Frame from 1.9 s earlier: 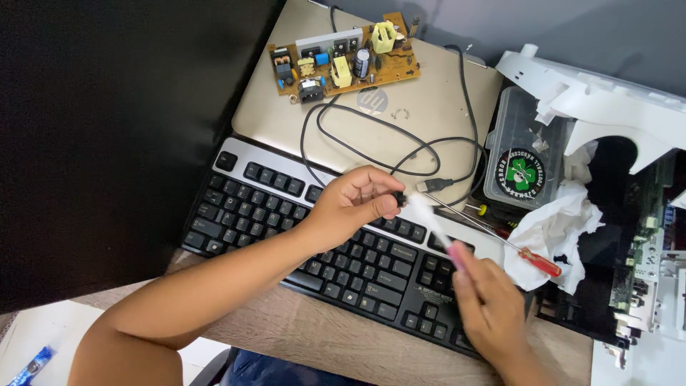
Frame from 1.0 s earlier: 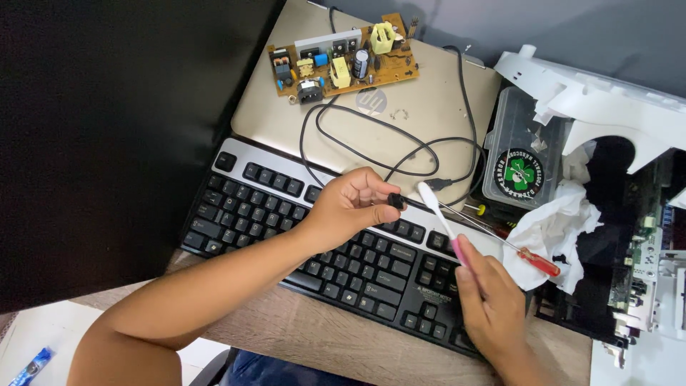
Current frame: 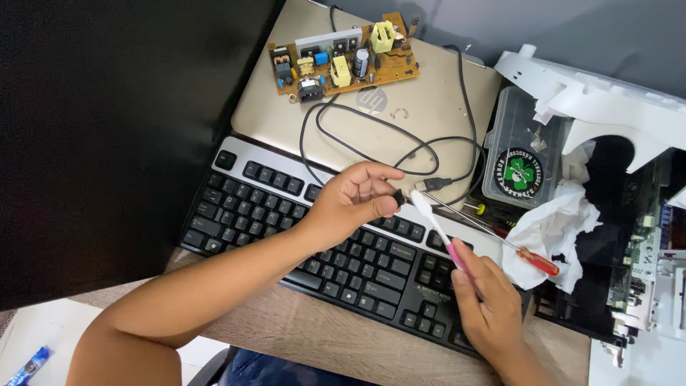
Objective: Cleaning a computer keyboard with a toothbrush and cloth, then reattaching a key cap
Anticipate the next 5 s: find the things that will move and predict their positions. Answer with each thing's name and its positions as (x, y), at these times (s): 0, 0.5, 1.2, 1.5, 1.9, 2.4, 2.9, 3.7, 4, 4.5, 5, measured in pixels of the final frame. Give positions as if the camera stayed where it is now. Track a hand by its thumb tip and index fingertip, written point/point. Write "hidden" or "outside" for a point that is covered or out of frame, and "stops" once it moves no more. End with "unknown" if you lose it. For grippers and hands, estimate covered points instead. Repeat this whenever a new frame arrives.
white and pink toothbrush: (448, 246) (456, 238) (447, 247) (444, 247) (449, 245) (446, 252) (446, 255) (438, 264) (452, 266) (459, 269) (456, 259)
left hand: (395, 205)/(399, 178) (391, 199)/(394, 187) (393, 202)/(398, 178) (393, 203)/(401, 184) (393, 202)/(402, 183) (392, 199)/(406, 181) (395, 206)/(407, 184) (399, 210)/(407, 183) (400, 216)/(410, 190) (394, 208)/(407, 183) (394, 210)/(405, 175)

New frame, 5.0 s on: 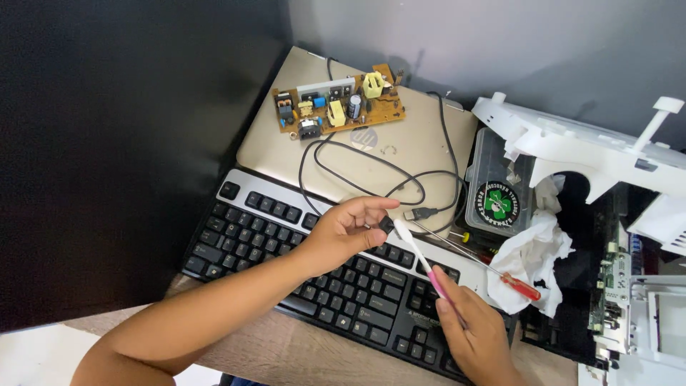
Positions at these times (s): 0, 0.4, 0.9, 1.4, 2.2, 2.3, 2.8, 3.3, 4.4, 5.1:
white and pink toothbrush: (431, 274) (436, 270) (480, 289) stops
small black plastic piece (key cap): (386, 224) (385, 221) (393, 234) (416, 289) (396, 256) (397, 257) (401, 261) (406, 265) (402, 264) (400, 262)
white cloth: (530, 261) (530, 261) (530, 261) (547, 243) (417, 255) (410, 274) (400, 284) stops
left hand: (385, 237)/(394, 206) (383, 231)/(393, 211) (389, 243)/(396, 221) (413, 297)/(430, 278) (401, 268)/(408, 240) (401, 266)/(410, 245) (401, 274)/(402, 261) (402, 265)/(405, 255) (396, 262)/(400, 253) (396, 261)/(402, 254)
right hand: (442, 304)/(437, 268) (450, 295)/(447, 268) (508, 272)/(510, 248) (497, 263)/(499, 247) (422, 282)/(422, 255) (424, 279)/(419, 258) (403, 274)/(412, 259) (406, 273)/(414, 270) stops

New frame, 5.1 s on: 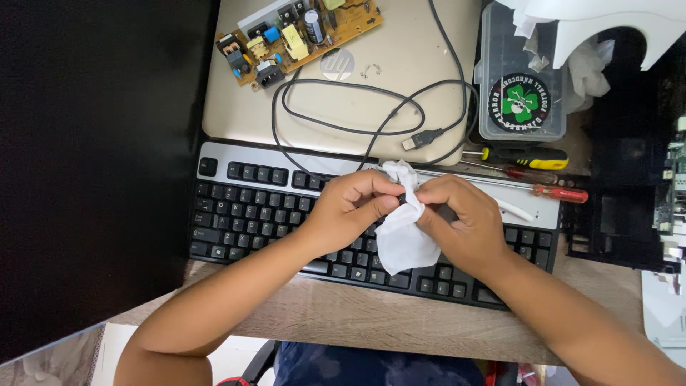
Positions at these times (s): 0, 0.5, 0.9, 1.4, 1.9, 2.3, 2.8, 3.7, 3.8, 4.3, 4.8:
left hand: (397, 198)/(403, 188) (397, 197)/(403, 165) (401, 201)/(397, 194) (396, 195)/(399, 181) (399, 200)/(402, 182) (399, 203)/(400, 177) (398, 202)/(403, 162) (403, 215)/(403, 173) (402, 208)/(404, 171) (403, 205)/(410, 175) (399, 202)/(411, 181)
right hand: (408, 205)/(417, 200) (404, 209)/(405, 196) (410, 205)/(410, 198) (416, 194)/(412, 184) (409, 202)/(410, 193) (416, 194)/(415, 187) (409, 202)/(407, 187) (407, 205)/(402, 187) (404, 207)/(402, 185) (402, 210)/(405, 195) (408, 203)/(411, 197)

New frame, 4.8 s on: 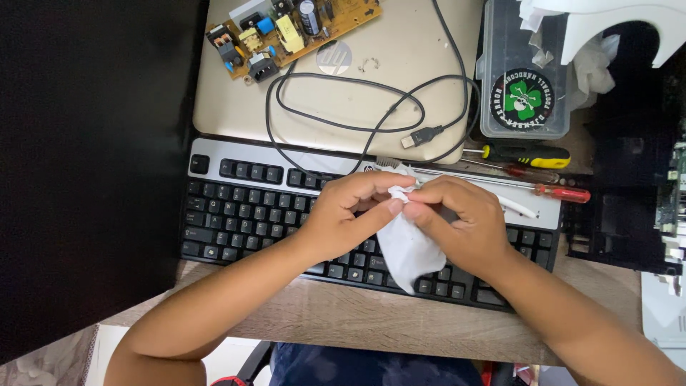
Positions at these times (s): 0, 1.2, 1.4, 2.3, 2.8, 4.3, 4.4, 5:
left hand: (397, 203)/(410, 180) (394, 204)/(407, 180) (392, 199)/(406, 173) (400, 208)/(388, 164) (396, 197)/(398, 182) (401, 210)/(398, 188) (398, 207)/(397, 186) (404, 208)/(408, 183)
right hand: (407, 204)/(409, 198) (409, 200)/(408, 193) (422, 190)/(406, 182) (419, 192)/(408, 179) (414, 194)/(416, 182) (417, 194)/(413, 191) (410, 200)/(410, 191) (421, 190)/(426, 190)

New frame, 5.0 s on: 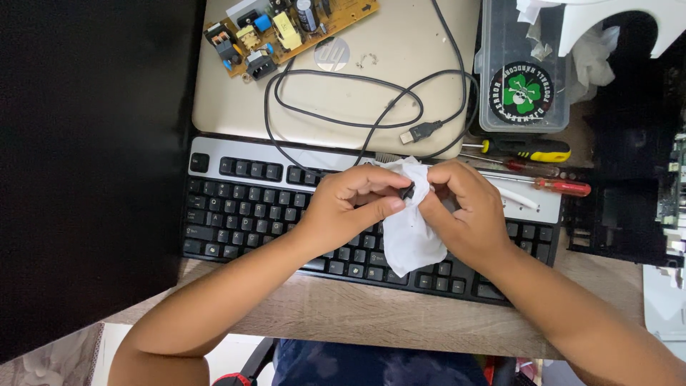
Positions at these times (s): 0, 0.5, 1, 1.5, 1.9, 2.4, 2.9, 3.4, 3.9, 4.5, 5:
small black plastic piece (key cap): (407, 192) (400, 187) (402, 188) (402, 186) (400, 184) (394, 180) (393, 186) (394, 190) (398, 188) (393, 196) (399, 191)
left hand: (403, 203)/(406, 179) (398, 202)/(397, 179) (399, 203)/(399, 179) (398, 200)/(401, 180) (396, 193)/(401, 173) (394, 187)/(397, 167) (399, 199)/(388, 177) (402, 203)/(392, 181) (398, 201)/(399, 178) (401, 214)/(383, 196) (398, 198)/(391, 187)
right hand: (420, 185)/(425, 185) (408, 191)/(416, 180) (415, 189)/(422, 188) (411, 192)/(419, 189) (412, 192)/(417, 186) (419, 185)/(413, 181) (423, 188)/(409, 184) (411, 190)/(408, 180) (414, 190)/(418, 186) (402, 198)/(408, 188) (415, 191)/(415, 190)

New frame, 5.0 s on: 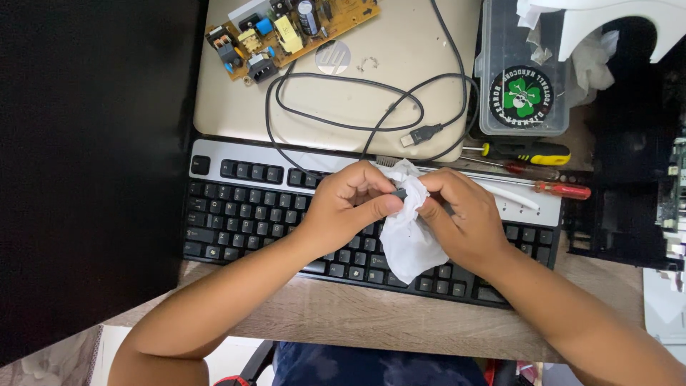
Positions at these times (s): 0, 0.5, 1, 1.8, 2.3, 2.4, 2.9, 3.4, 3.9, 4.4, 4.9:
left hand: (399, 201)/(392, 190) (398, 204)/(394, 199) (399, 202)/(400, 195) (399, 207)/(399, 190) (398, 202)/(404, 199) (399, 201)/(405, 198) (390, 195)/(393, 189) (394, 194)/(396, 184) (398, 194)/(398, 186) (395, 195)/(405, 199) (405, 207)/(404, 193)
right hand: (415, 194)/(416, 192) (407, 202)/(418, 197) (419, 193)/(414, 199) (421, 190)/(416, 198) (416, 191)/(424, 206) (415, 193)/(423, 208) (414, 189)/(418, 196) (409, 197)/(420, 195) (414, 197)/(421, 191) (408, 198)/(421, 188) (409, 205)/(417, 196)

